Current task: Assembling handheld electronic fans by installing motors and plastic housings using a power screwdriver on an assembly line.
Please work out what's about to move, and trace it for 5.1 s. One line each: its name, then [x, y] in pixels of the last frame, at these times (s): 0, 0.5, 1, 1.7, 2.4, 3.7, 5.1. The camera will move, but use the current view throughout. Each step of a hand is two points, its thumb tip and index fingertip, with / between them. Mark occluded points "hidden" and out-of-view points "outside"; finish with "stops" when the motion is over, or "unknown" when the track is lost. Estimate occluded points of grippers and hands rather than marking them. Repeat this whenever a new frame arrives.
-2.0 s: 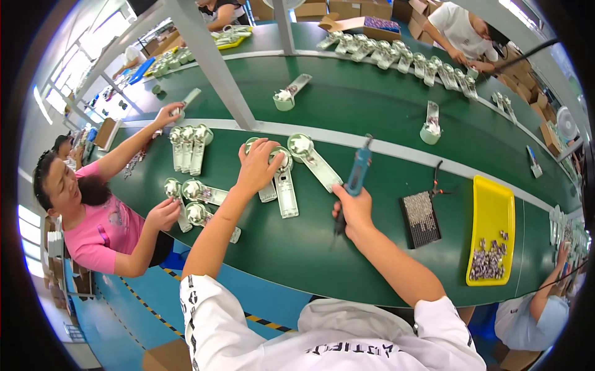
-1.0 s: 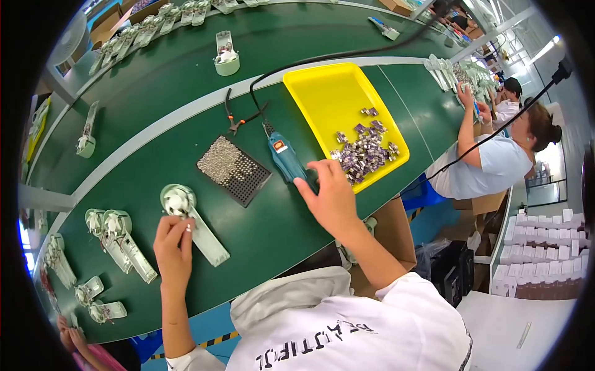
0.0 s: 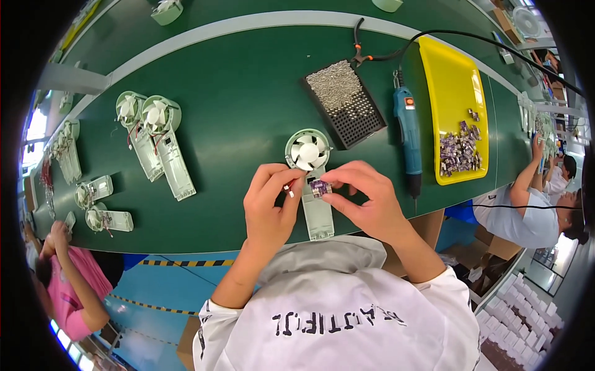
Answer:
teal electric screwdriver: [409, 137] [409, 137] [410, 128] [468, 122] [439, 95] [386, 249] [363, 157]
pale green handheld fan housing: [312, 182] [311, 184] [312, 183] [312, 175] [312, 163] [316, 161] [319, 167]
small purple circuit board: [320, 188] [315, 188] [316, 187] [315, 179] [315, 166] [320, 163] [326, 164]
left hand: [299, 180]/[299, 173] [297, 182]/[298, 175] [305, 196]/[307, 186] [306, 185]/[305, 179] [307, 173]/[305, 167] [316, 172]/[313, 165] [316, 177]/[313, 169]
right hand: [328, 202]/[324, 179] [320, 195]/[319, 179] [385, 154]/[397, 137] [489, 162]/[455, 71] [440, 149]/[392, 56] [355, 280]/[342, 201] [341, 174]/[344, 155]

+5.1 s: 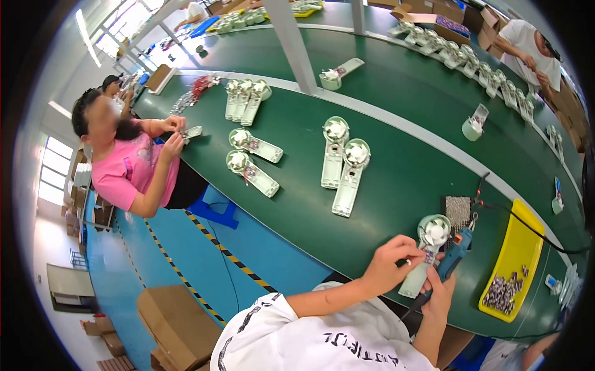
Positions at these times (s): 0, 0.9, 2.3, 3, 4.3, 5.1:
teal electric screwdriver: [446, 266] [439, 257] [470, 272] [464, 274] stops
pale green handheld fan housing: [425, 255] [412, 253] [285, 132] [300, 129] stops
pale green handheld fan housing: [351, 176] [351, 176] [351, 176] [374, 196] [407, 252] [408, 253]
small purple circuit board: hidden hidden hidden [524, 276] [431, 267] [409, 256]
left hand: [418, 260]/[421, 254] [405, 256]/[409, 249] [284, 132]/[282, 128] [365, 187]/[370, 185] [398, 247]/[401, 243] [401, 249]/[404, 244]
right hand: [430, 268]/[437, 259] [418, 262]/[426, 251] [457, 270]/[470, 269] [522, 284]/[528, 279] [436, 269]/[441, 258] [412, 262]/[417, 254]

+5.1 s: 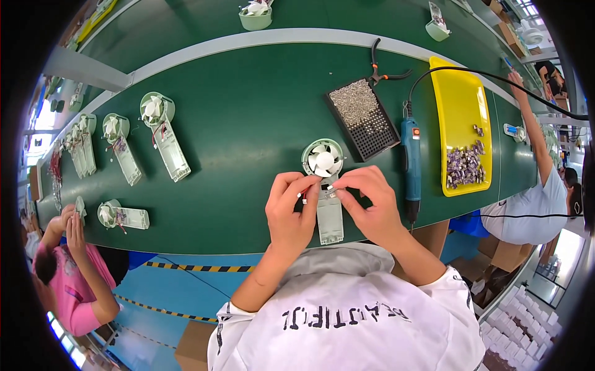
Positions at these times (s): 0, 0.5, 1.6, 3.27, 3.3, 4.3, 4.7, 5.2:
teal electric screwdriver: [412, 167] [412, 167] [412, 167] [464, 139] [464, 137] [453, 203] [435, 203] [440, 194]
pale green handheld fan housing: [326, 189] [326, 189] [326, 187] [320, 173] [320, 174] [329, 173] stops
small purple circuit board: [330, 190] [331, 190] [332, 189] [330, 175] stops
left hand: [316, 186]/[315, 179] [316, 186]/[315, 179] [316, 185]/[315, 178] [323, 181]/[322, 174] [323, 182]/[323, 175] [326, 181]/[326, 173] [326, 181]/[326, 173] [331, 185]/[329, 174]
right hand: [339, 193]/[339, 183] [340, 197]/[339, 186] [334, 198]/[336, 181] [461, 195]/[450, 99] [462, 191]/[450, 97] [458, 265]/[466, 167] [431, 265]/[433, 169] [454, 258]/[450, 155]

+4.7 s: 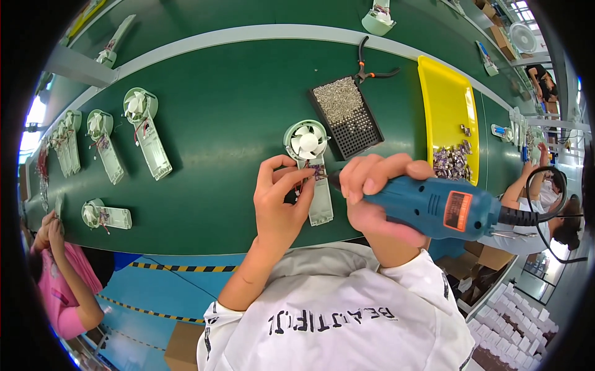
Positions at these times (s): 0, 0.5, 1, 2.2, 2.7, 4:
teal electric screwdriver: [420, 202] [426, 194] [433, 174] [405, 240] [409, 162] [312, 187]
pale green handheld fan housing: [313, 171] [308, 171] [312, 173] [308, 173] [309, 182] [263, 214]
small purple circuit board: [317, 173] [318, 173] [320, 173] [318, 172] [318, 171] [283, 189]
left hand: [309, 180]/[309, 172] [314, 184]/[312, 172] [314, 182]/[313, 175] [315, 183]/[312, 173] [313, 180]/[312, 170] [276, 199]/[271, 188]
right hand: [417, 265]/[418, 168] [441, 258]/[436, 153] [454, 232]/[432, 126] [380, 279]/[390, 190] [392, 168]/[396, 133] [294, 203]/[292, 174]

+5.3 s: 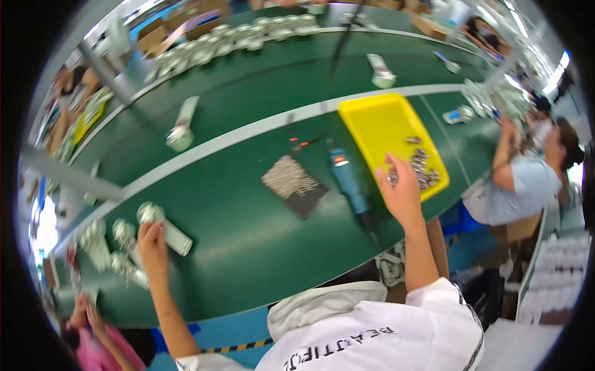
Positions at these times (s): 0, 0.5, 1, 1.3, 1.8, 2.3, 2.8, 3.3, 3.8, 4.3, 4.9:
teal electric screwdriver: [351, 188] [351, 188] [351, 188] [351, 188] [351, 188] [351, 188] [351, 188] [358, 184] [384, 144] [367, 154] [356, 161]
pale green handheld fan housing: [164, 228] [249, 240] [270, 243] [267, 241] [263, 242] [261, 240] [262, 242] [260, 243] [273, 231] [279, 228] [278, 229]
small purple circuit board: [413, 140] [421, 142] [343, 213] [320, 220] [265, 240] [266, 241] [269, 244] [262, 244] [276, 231] [282, 228] [281, 229]
left hand: [161, 229]/[159, 221] [233, 238]/[235, 237] [256, 251]/[257, 247] [257, 242]/[259, 240] [261, 240]/[259, 237] [260, 238]/[258, 236] [265, 243]/[260, 239] [260, 252]/[255, 249] [278, 240]/[272, 236] [283, 239]/[278, 234] [285, 238]/[279, 233]
right hand: [381, 172]/[391, 156] [418, 146]/[420, 138] [351, 214]/[337, 201] [329, 227]/[315, 209] [282, 244]/[267, 232] [280, 246]/[269, 235] [280, 248]/[270, 238] [354, 197]/[371, 176] [404, 162]/[360, 131] [378, 184]/[338, 141] [362, 193]/[327, 147]

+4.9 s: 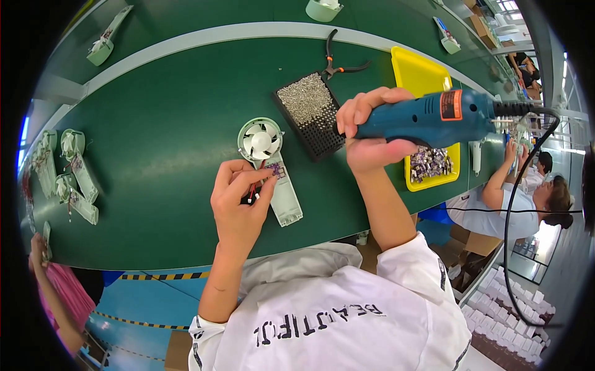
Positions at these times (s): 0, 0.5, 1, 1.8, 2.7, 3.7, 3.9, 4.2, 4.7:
teal electric screwdriver: [418, 121] [388, 190] [356, 195] [367, 173] [352, 210] [285, 266] [392, 139] [369, 152] [369, 152]
pale green handheld fan housing: [272, 171] [275, 167] [275, 168] [278, 167] [277, 167] [280, 166] [278, 166] [280, 171] [245, 189]
small purple circuit board: [276, 171] [279, 169] [280, 168] [283, 167] [282, 167] [283, 166] [281, 168] [283, 174] [249, 190]
left hand: [273, 180]/[267, 173] [277, 180]/[270, 170] [277, 180]/[270, 171] [280, 178]/[274, 171] [282, 179]/[274, 171] [282, 176]/[276, 169] [279, 178]/[274, 169] [277, 186]/[274, 173] [244, 206]/[240, 194]
right hand: [422, 166]/[382, 85] [416, 249]/[377, 143] [400, 242]/[355, 147] [432, 209]/[382, 123] [422, 240]/[384, 145] [388, 222]/[361, 140] [401, 129]/[397, 118] [366, 168]/[381, 145] [256, 204]/[250, 196]

